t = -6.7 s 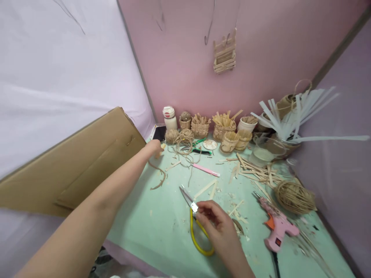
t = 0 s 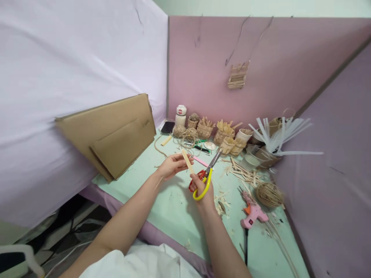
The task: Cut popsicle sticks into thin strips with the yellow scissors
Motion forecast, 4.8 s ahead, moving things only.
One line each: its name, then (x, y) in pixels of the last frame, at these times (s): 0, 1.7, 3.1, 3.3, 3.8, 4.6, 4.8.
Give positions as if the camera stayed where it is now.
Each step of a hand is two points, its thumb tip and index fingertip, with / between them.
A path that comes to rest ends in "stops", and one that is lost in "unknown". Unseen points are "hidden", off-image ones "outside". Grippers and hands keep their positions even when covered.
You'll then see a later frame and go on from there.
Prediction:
yellow and red scissors: (206, 174) (201, 175) (201, 174) (202, 174) (199, 173) (206, 172) (208, 172)
pale popsicle stick: (188, 161) (185, 166) (184, 174) (186, 175) (185, 178) (183, 190) (183, 189)
left hand: (188, 161)/(190, 156) (189, 166)/(186, 165) (182, 164)/(187, 166) (184, 164)/(189, 167) (188, 169)/(190, 167) (193, 185)/(194, 185) (192, 186)/(193, 186)
right hand: (192, 173)/(199, 178) (194, 172)/(193, 173) unknown

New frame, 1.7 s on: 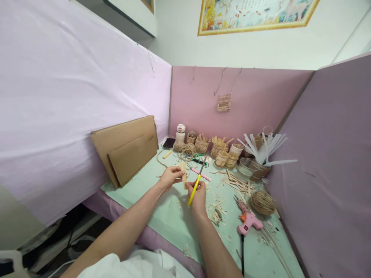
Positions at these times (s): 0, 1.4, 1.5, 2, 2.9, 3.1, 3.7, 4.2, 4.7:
pale popsicle stick: (184, 173) (183, 181) (185, 181) (184, 185) (182, 195) (182, 194) (182, 195) hidden hidden
pale popsicle stick: hidden hidden (187, 179) hidden hidden hidden hidden (185, 195) (185, 194)
left hand: (187, 171)/(184, 172) (182, 172)/(186, 174) (183, 172)/(187, 174) (187, 177)/(189, 174) (190, 190)/(192, 191) (190, 191)/(191, 191) (189, 190)/(191, 192) (186, 180)/(187, 183) (189, 180)/(186, 183)

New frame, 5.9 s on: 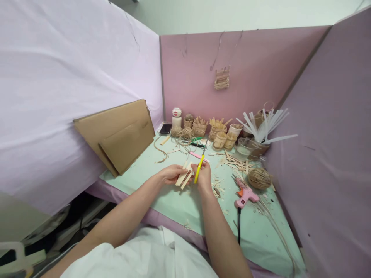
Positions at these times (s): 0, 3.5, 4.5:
yellow and red scissors: (201, 161) (189, 171) (207, 152)
pale popsicle stick: (182, 175) (157, 146) hidden
pale popsicle stick: (187, 180) hidden (191, 159)
left hand: (189, 170)/(191, 173) (162, 143)/(162, 143) unknown
right hand: (195, 161)/(195, 161) (185, 165)/(187, 169) (196, 152)/(200, 154)

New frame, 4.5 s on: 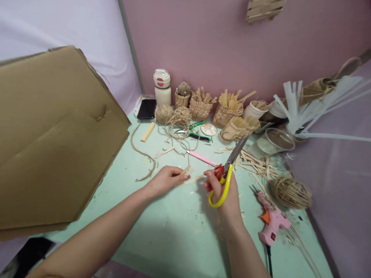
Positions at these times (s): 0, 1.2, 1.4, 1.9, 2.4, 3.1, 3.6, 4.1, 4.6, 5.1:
yellow and red scissors: (227, 170) (219, 171) (217, 172) (222, 171) (212, 173) (196, 186) (192, 189) stops
pale popsicle stick: hidden (185, 174) (185, 174) (189, 187) (183, 194) (175, 182) (173, 187) (174, 187) (174, 189) (169, 187)
pale popsicle stick: (197, 178) (192, 182) (190, 183) hidden hidden (185, 186) stops
right hand: (207, 169)/(212, 171) (203, 173)/(210, 174) (201, 173)/(208, 173) (203, 173)/(211, 173) (196, 178)/(204, 178) (187, 193)/(188, 193) (188, 200)/(185, 199) (186, 196)/(187, 199) stops

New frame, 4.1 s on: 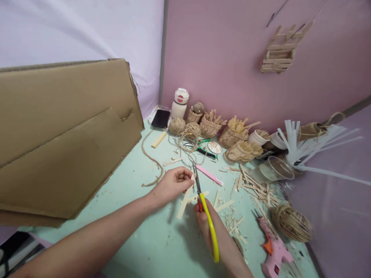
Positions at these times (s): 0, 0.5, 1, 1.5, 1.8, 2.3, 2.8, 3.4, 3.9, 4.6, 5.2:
pale popsicle stick: (186, 196) (186, 198) (181, 196) (177, 192) (175, 190) (189, 178) (181, 185) (186, 195) (186, 196) (186, 197) (181, 195)
left hand: (196, 181)/(194, 179) (196, 182)/(195, 180) (194, 183)/(194, 180) (190, 181)/(193, 180) (189, 181)/(192, 180) (194, 180)/(193, 180) (191, 172)/(193, 176) (196, 180)/(193, 180) (196, 181)/(193, 181) (197, 182)/(193, 182) (194, 183)/(191, 182)
right hand: (199, 207)/(194, 212) (198, 208)/(195, 214) (198, 207)/(195, 214) (199, 208)/(194, 217) (199, 208)/(196, 220) (202, 201)/(204, 211) (201, 203)/(199, 210) (195, 209)/(198, 216) (195, 211)/(196, 216) (194, 209)/(194, 216) unknown

